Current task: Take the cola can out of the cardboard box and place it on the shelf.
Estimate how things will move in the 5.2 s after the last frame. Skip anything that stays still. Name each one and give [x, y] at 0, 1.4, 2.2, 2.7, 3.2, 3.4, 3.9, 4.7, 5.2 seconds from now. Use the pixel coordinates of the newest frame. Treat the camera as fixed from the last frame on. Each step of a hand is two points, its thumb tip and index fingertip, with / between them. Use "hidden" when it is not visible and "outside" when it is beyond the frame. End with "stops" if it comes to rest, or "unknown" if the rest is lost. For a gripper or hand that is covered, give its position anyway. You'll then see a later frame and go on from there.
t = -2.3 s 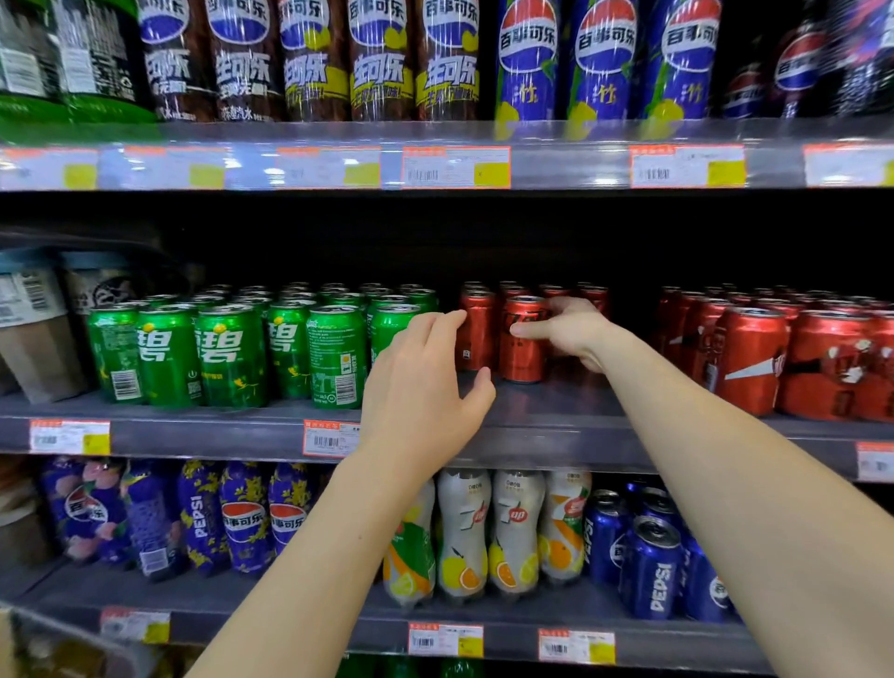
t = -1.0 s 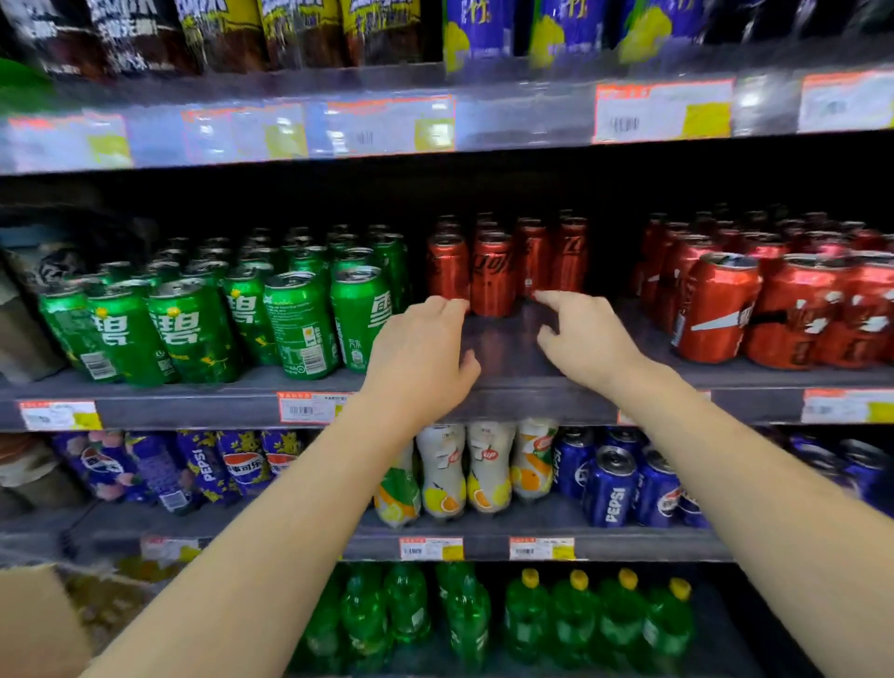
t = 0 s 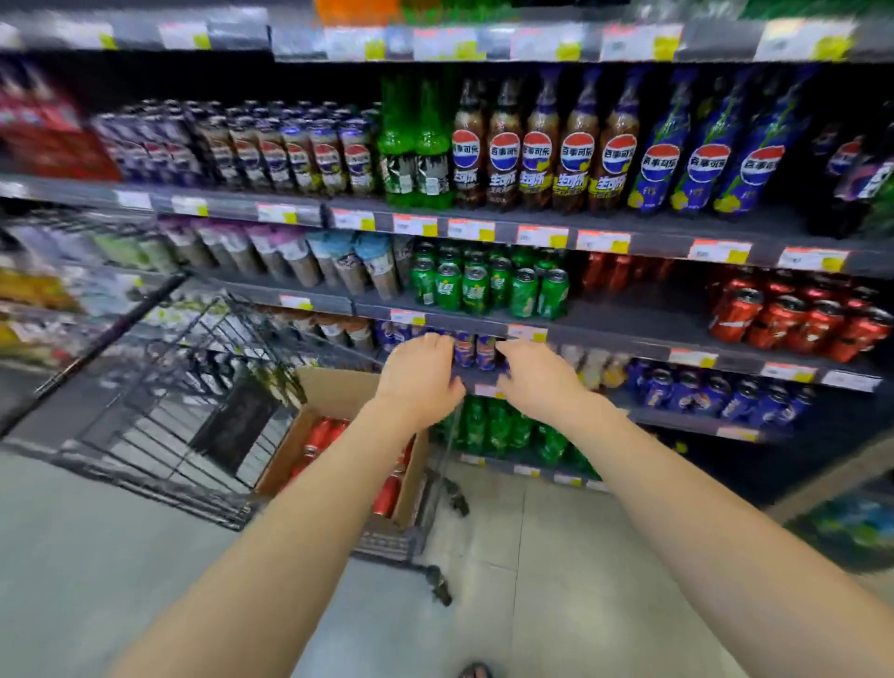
red cola can: [387, 496] [387, 496] [384, 499] [374, 474] [340, 389] [341, 355] [450, 353] [644, 333] [656, 317]
red cola can: hidden [337, 450] [368, 477] [352, 466] [315, 378] [316, 356] [417, 356] [579, 346] [601, 335]
left hand: [459, 378]/[448, 357] [292, 441]/[286, 441] [379, 476]/[369, 478] [363, 469]/[357, 459] [323, 388]/[321, 364] [326, 368]/[326, 338] [431, 366]/[426, 326] [597, 357]/[581, 316] [615, 337]/[598, 309]
right hand: [503, 373]/[498, 346] [349, 444]/[357, 448] [377, 489]/[393, 495] [361, 468]/[388, 467] [331, 398]/[364, 382] [341, 369]/[370, 348] [458, 372]/[485, 339] [621, 353]/[651, 319] [633, 327]/[657, 298]

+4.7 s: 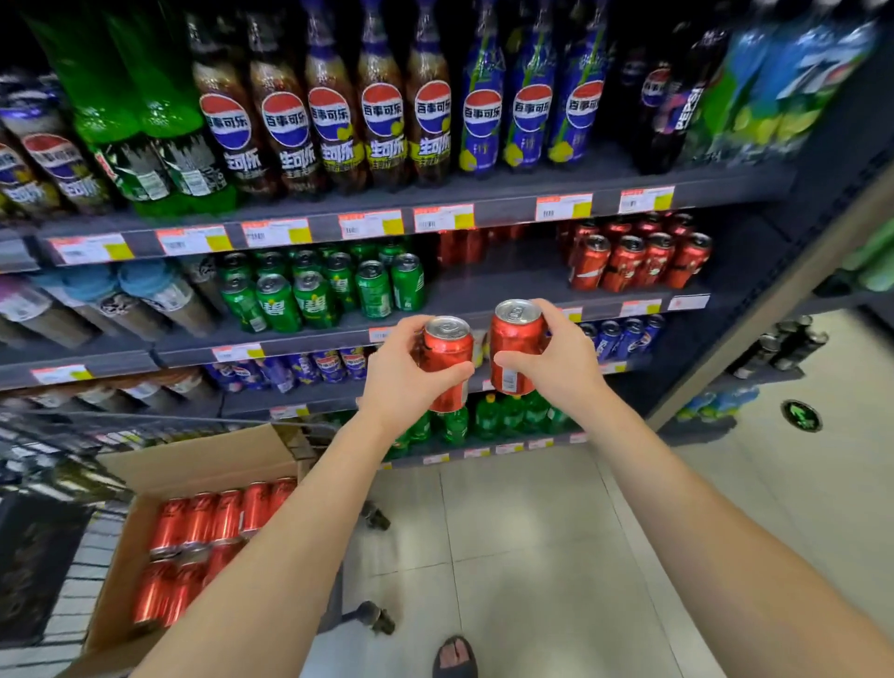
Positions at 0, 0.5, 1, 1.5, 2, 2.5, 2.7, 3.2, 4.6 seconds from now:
red cola can: [515, 347] [519, 299] [509, 275] [503, 246] stops
red cola can: [447, 363] [471, 326] [494, 333] [498, 326] [501, 320] [501, 317] [503, 301] [525, 261] [528, 237]
left hand: [471, 371]/[441, 324] [486, 325]/[461, 296] [510, 327]/[490, 309] [513, 321]/[494, 304] [516, 316]/[497, 295] [518, 313]/[498, 291] [520, 297]/[500, 277] [489, 285]/[479, 255] [490, 272]/[480, 250]
right hand: [495, 359]/[518, 308] [502, 308]/[518, 268] [496, 277]/[512, 243] [493, 249]/[509, 221] [494, 241]/[505, 218] [507, 248]/[504, 243] [500, 294]/[494, 283] [512, 259]/[521, 237] [521, 255]/[521, 237]

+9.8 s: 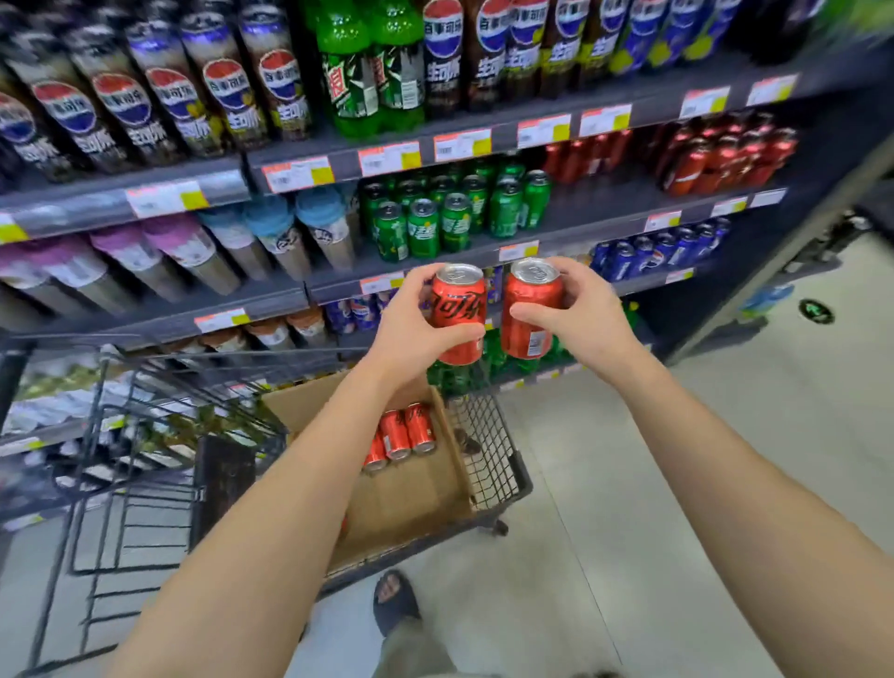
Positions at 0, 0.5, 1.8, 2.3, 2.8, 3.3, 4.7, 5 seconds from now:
red cola can: [531, 309] [820, 257] [621, 188] [585, 199] [563, 178] stops
red cola can: [458, 313] [679, 292] [585, 231] [582, 260] [578, 252] [581, 243] [580, 167] [585, 169]
left hand: [481, 336]/[451, 276] [717, 309]/[663, 237] [606, 237]/[583, 204] [598, 264]/[587, 242] [596, 257]/[583, 234] [600, 249]/[584, 223] [604, 228]/[588, 200] [606, 224]/[596, 198]
right hand: [515, 314]/[532, 268] [788, 257]/[825, 215] [613, 189]/[615, 168] [577, 195]/[581, 183] [556, 178]/[563, 153] [589, 181]/[591, 167] [581, 177]/[597, 144] [591, 187]/[602, 172]

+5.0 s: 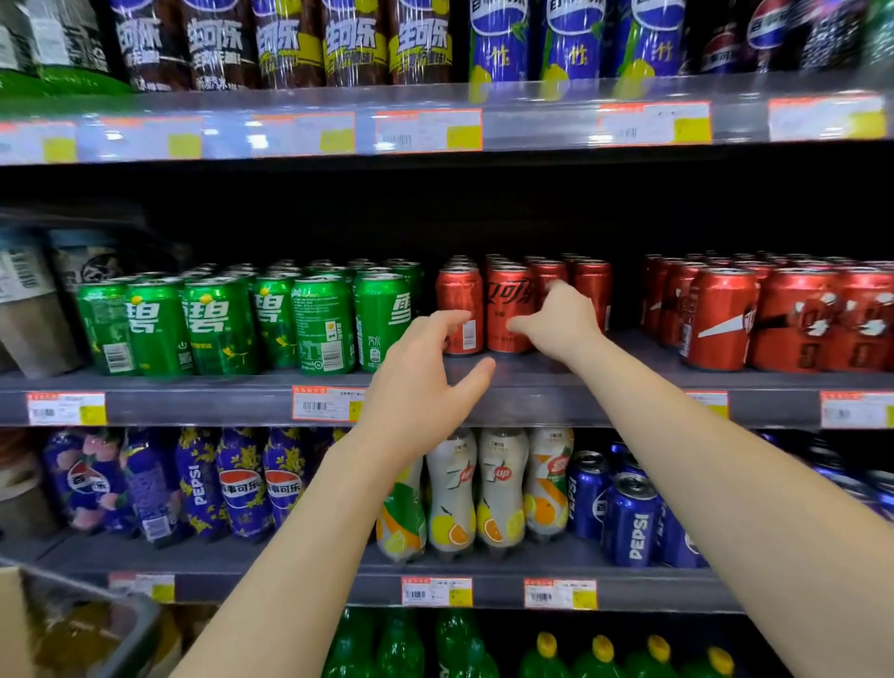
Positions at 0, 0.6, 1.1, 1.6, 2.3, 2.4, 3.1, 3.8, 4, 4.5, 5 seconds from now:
left hand: [494, 358]/[471, 306] [469, 289]/[460, 273] unknown
right hand: [510, 325]/[537, 310] [541, 280]/[537, 260] unknown

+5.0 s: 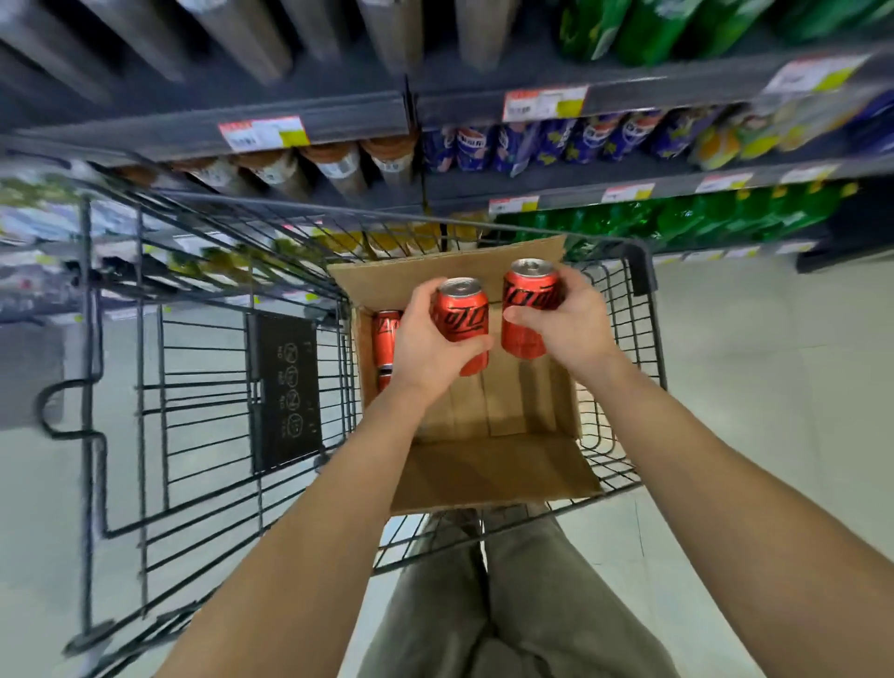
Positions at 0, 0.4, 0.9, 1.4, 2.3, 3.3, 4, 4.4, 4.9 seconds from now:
red cola can: [529, 308] [716, 292] outside outside outside outside outside stops
red cola can: [461, 324] [574, 292] outside outside outside outside outside outside outside
left hand: [492, 345]/[450, 286] [614, 333]/[569, 227] outside outside outside outside outside outside outside
right hand: [502, 315]/[535, 276] [659, 302]/[710, 238] outside outside outside outside outside outside outside

